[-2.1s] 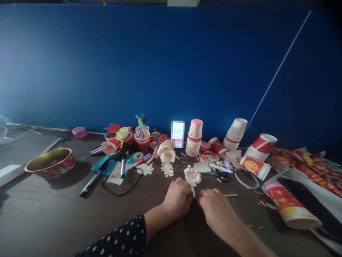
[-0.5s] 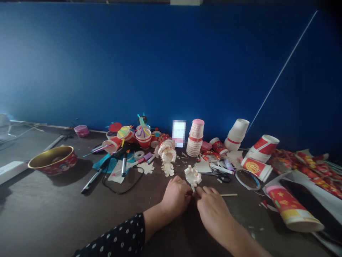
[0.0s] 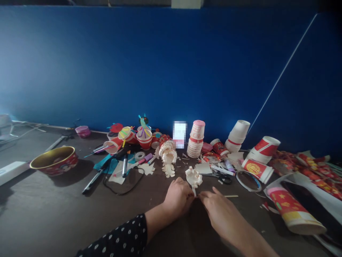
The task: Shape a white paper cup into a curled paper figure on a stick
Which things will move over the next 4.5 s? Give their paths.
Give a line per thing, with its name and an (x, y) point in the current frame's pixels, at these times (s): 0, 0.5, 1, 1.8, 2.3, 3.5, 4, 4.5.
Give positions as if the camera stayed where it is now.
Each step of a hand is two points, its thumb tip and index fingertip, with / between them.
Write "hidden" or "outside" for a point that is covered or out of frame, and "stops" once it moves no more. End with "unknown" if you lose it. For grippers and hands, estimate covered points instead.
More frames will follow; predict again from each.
thin wooden stick: (211, 197) (210, 196) (210, 195) (210, 194) (209, 192) stops
left hand: (193, 196)/(192, 201) (195, 196)/(191, 200) (192, 193)/(190, 195) (188, 197)/(188, 200) (189, 194)/(188, 196) (190, 194)/(189, 195) stops
right hand: (212, 203)/(198, 202) (213, 208)/(202, 201) (209, 202)/(201, 197) (208, 200)/(200, 191) (209, 200)/(200, 188) (206, 200)/(199, 191) (205, 198)/(198, 188) (207, 198)/(199, 188)

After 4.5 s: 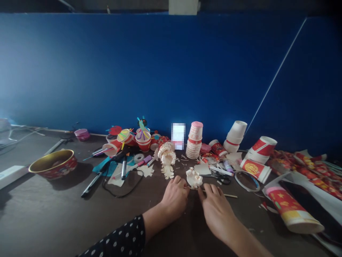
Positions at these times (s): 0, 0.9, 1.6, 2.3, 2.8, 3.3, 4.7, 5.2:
white curled paper cup figure: (194, 178) (194, 178) (194, 177) (193, 180) (193, 180) (193, 180) (190, 174) (192, 172)
thin wooden stick: (210, 191) (210, 190) (210, 188) (208, 190) (208, 190) (214, 192) (226, 187) (226, 187)
left hand: (187, 195)/(186, 195) (190, 188)/(189, 192) (194, 185)/(189, 191) (194, 191)/(191, 195) (193, 190)/(191, 195) (193, 189)/(190, 195) (192, 184)/(193, 188) (194, 186)/(199, 185)
right hand: (206, 199)/(198, 189) (206, 195)/(199, 190) (206, 196)/(199, 191) (204, 189)/(200, 194) (204, 188)/(200, 193) (209, 188)/(206, 194) (194, 184)/(193, 191) (198, 180)/(198, 186)

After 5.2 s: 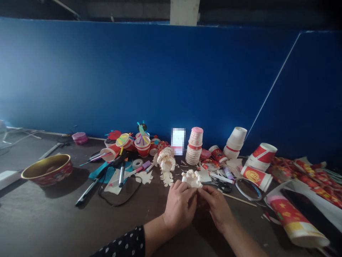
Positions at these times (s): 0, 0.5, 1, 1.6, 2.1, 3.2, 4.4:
left hand: (194, 195)/(199, 193) (201, 187)/(199, 192) (197, 189)/(197, 197) (194, 188)/(192, 193) stops

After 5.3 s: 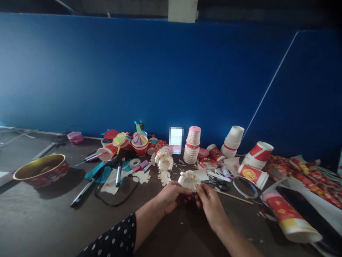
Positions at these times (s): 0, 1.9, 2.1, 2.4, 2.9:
right hand: (195, 184)/(195, 193) (191, 188)/(186, 190) (191, 187)/(188, 192) (192, 185)/(194, 196) (192, 189)/(195, 194)

